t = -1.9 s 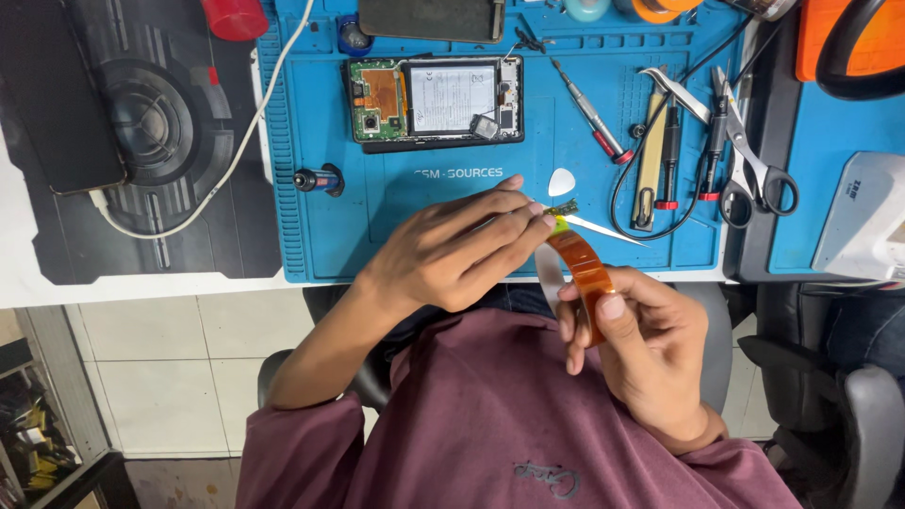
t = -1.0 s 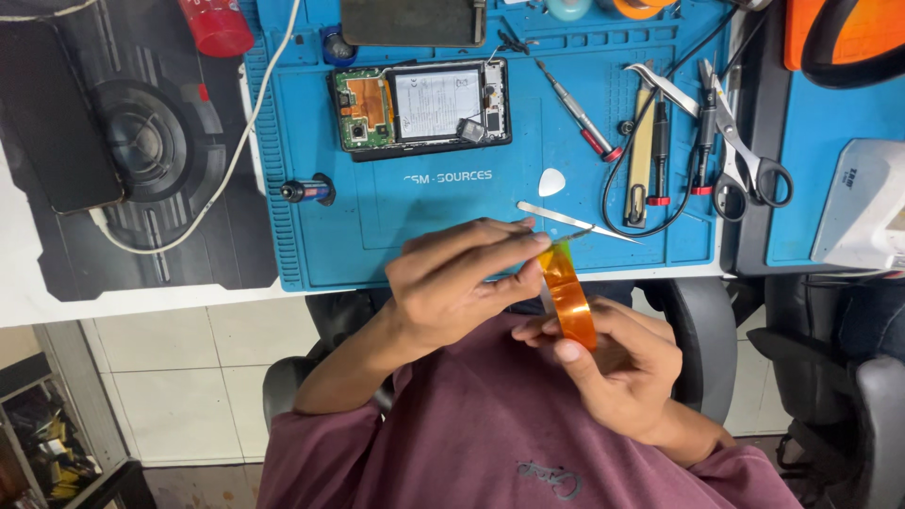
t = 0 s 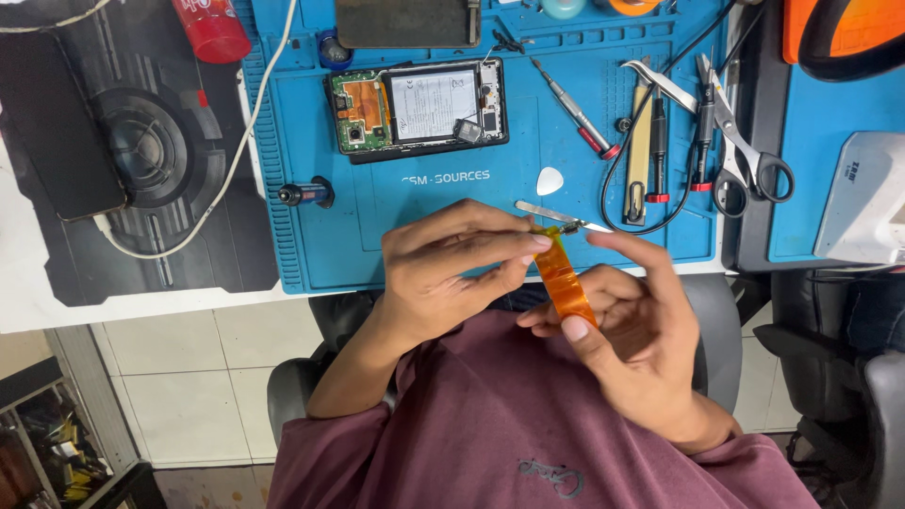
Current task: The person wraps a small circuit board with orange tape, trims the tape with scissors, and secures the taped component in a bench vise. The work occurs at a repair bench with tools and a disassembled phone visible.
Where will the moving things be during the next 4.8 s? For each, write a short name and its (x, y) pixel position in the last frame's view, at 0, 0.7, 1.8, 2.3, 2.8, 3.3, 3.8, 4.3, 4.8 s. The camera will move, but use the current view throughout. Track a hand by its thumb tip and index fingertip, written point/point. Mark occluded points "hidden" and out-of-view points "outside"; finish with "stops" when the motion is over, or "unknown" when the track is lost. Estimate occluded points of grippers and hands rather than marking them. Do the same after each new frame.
small green circuit board: (554, 229) (545, 221) (547, 229) (550, 233) (555, 237) (552, 240) (542, 241) (543, 269) (550, 260)
roll of orange tape: (564, 283) (537, 289) (544, 290) (544, 293) (551, 301) (548, 295) (548, 288) (551, 293) (552, 272)
left hand: (530, 251)/(539, 233) (525, 237)/(531, 218) (510, 232)/(535, 220) (519, 241)/(533, 219) (521, 243)/(541, 225) (520, 248)/(534, 228) (524, 243)/(544, 217) (535, 273)/(534, 259) (536, 264)/(539, 252)
right hand: (575, 316)/(594, 242) (549, 243)/(543, 235) (557, 257)/(555, 240) (555, 255)/(554, 239) (562, 258)/(559, 252) (555, 257)/(555, 251) (553, 262)/(553, 248) (547, 280)/(557, 267) (557, 270)/(567, 257)

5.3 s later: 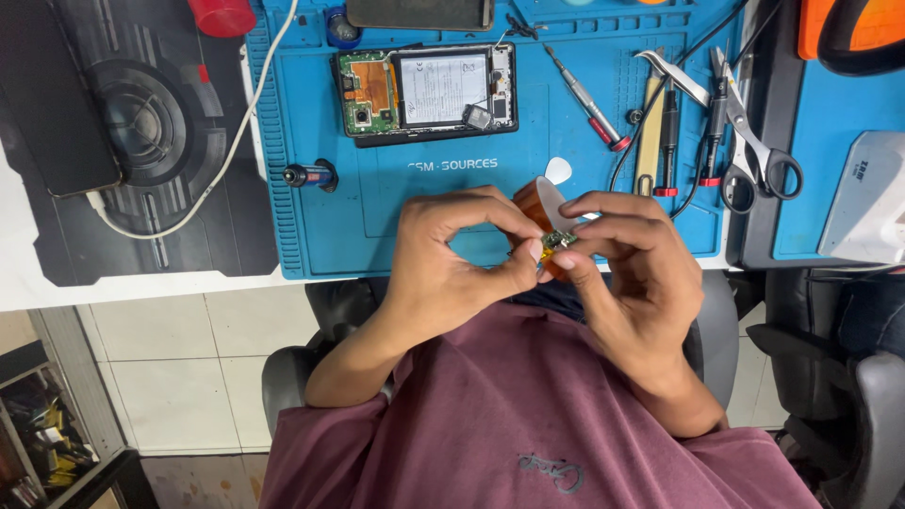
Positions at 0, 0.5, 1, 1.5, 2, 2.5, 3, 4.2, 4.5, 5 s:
small green circuit board: (550, 243) (547, 242) (561, 235) (552, 222) (561, 182) (570, 174) (567, 186) (554, 191) (544, 192) (555, 174)
roll of orange tape: (549, 226) (567, 225) (580, 224) (554, 209) (555, 211) (571, 212) (570, 230) (581, 230) stops
left hand: (538, 246)/(534, 238) (539, 244)/(543, 233) (554, 238)/(556, 207) (552, 241)/(546, 207) (539, 202)/(546, 176) (551, 190)/(555, 172) (551, 190)/(548, 181) (548, 192)/(541, 185) (539, 205)/(538, 178) (543, 184)/(542, 174)
right hand: (566, 251)/(587, 222) (572, 270)/(612, 232) (563, 248)/(588, 210) (569, 225)/(583, 207) (549, 237)/(596, 181) (568, 215)/(617, 161) (572, 223)/(577, 210) (566, 210)/(572, 207) (556, 205)/(566, 190) (725, 190)/(746, 132)

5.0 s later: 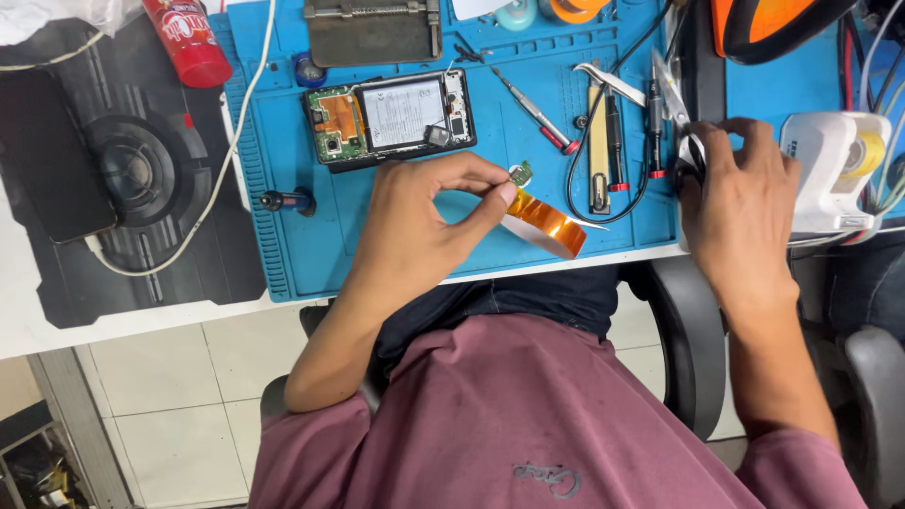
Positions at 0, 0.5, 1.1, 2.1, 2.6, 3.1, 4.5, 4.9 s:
small green circuit board: (516, 180) (460, 204) (493, 218) (496, 242) (464, 197) (473, 200) (511, 205) (549, 246)
roll of orange tape: (543, 226) (538, 197) (550, 243) (550, 265) (548, 201) (534, 184) (647, 157) (647, 157)
black-handled scissors: (682, 124) (564, 329) (528, 296) (520, 292) (549, 231) (603, 193) (701, 93) (693, 97)
left hand: (506, 190)/(505, 181) (458, 215)/(460, 214) (489, 223)/(501, 215) (493, 253)/(498, 249) (461, 202)/(470, 202) (471, 202)/(476, 204) (503, 221)/(492, 205) (532, 267)/(511, 247)
right hand: (685, 183)/(695, 128) (566, 379)/(562, 304) (522, 341)/(519, 267) (513, 347)/(510, 277) (539, 271)/(543, 222) (568, 224)/(606, 182) (717, 158)/(726, 114) (606, 242)/(593, 236)

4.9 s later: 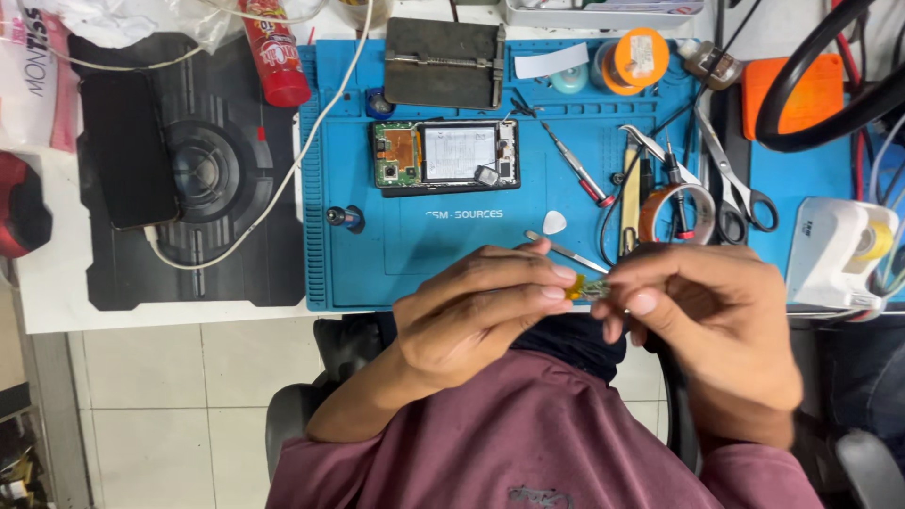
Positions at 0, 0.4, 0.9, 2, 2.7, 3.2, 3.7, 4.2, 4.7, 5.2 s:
small green circuit board: (583, 288) (598, 307) (589, 317) (579, 279) (572, 305) (569, 321) (562, 320) (559, 326) (569, 337) (569, 324)
left hand: (567, 306)/(557, 284) (576, 335)/(566, 269) (582, 344)/(576, 297) (564, 308)/(555, 238) (541, 327)/(557, 330) (536, 343)/(556, 346) (530, 333)/(556, 344) (523, 323)/(545, 347) (539, 317)/(548, 362) (565, 328)/(556, 267)
right hand: (634, 291)/(621, 284) (637, 329)/(654, 324) (628, 332)/(640, 338) (624, 272)/(627, 298) (606, 301)/(613, 315) (601, 318)/(609, 335) (595, 318)/(603, 333) (593, 310)/(600, 319) (601, 329)/(598, 318) (613, 314)/(616, 301)

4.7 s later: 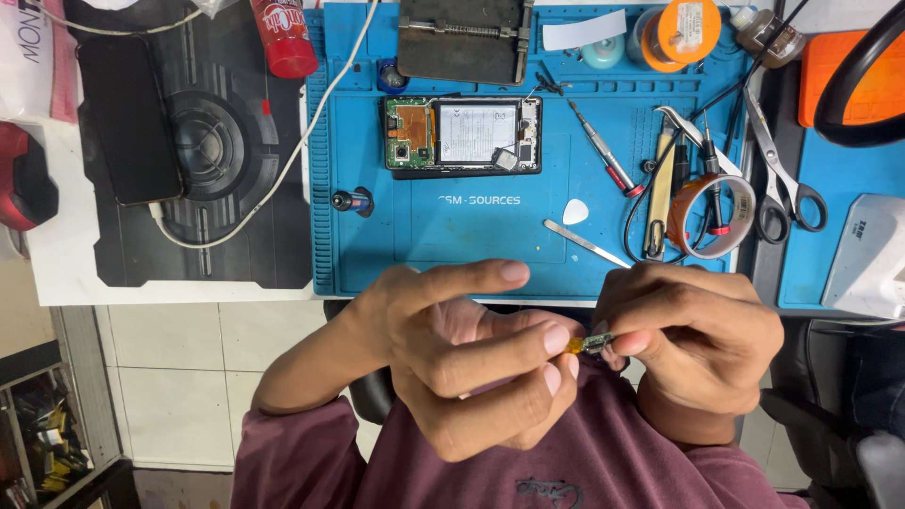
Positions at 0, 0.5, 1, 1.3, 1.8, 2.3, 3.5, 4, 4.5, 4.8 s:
small green circuit board: (584, 344) (585, 332) (581, 304) (574, 296) (572, 290) (587, 311) (589, 282) (573, 276) (576, 272) (583, 273)
left hand: (553, 322)/(560, 369) (581, 338)/(575, 274) (583, 309)/(579, 278) (586, 296)/(574, 275) (582, 295)/(568, 272) (575, 317)/(580, 305) (583, 285)/(570, 274) (570, 280)/(560, 268) (573, 272)/(562, 262) (581, 268)/(568, 260)
right hand: (620, 338)/(616, 322) (635, 323)/(637, 306) (618, 308)/(635, 301) (606, 292)/(622, 288) (612, 286)/(622, 291) (634, 321)/(634, 323) (639, 273)/(638, 289) (602, 272)/(613, 281) (605, 266)/(612, 274) (625, 268)/(626, 273)

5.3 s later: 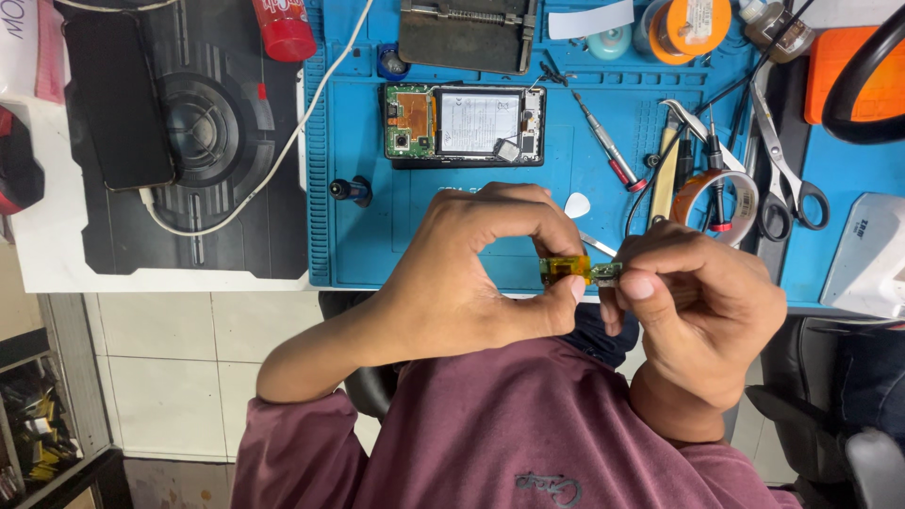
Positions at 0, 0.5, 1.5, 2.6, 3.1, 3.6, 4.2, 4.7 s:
small green circuit board: (581, 270) (584, 279) (612, 287) (614, 283) (581, 261) (573, 250) (589, 238) (594, 238)
left hand: (579, 293)/(563, 265) (579, 296)/(563, 278) (594, 332)/(584, 291) (586, 322)/(562, 284) (578, 277)/(565, 260) (583, 272)/(564, 243) (573, 279)/(562, 224) (569, 269)/(587, 266)
right hand: (628, 269)/(632, 281) (629, 285)/(637, 285) (674, 275)/(655, 292) (679, 269)/(661, 288) (626, 262)/(627, 275) (623, 256)/(618, 270) (644, 230)/(627, 256) (647, 231)/(628, 260)

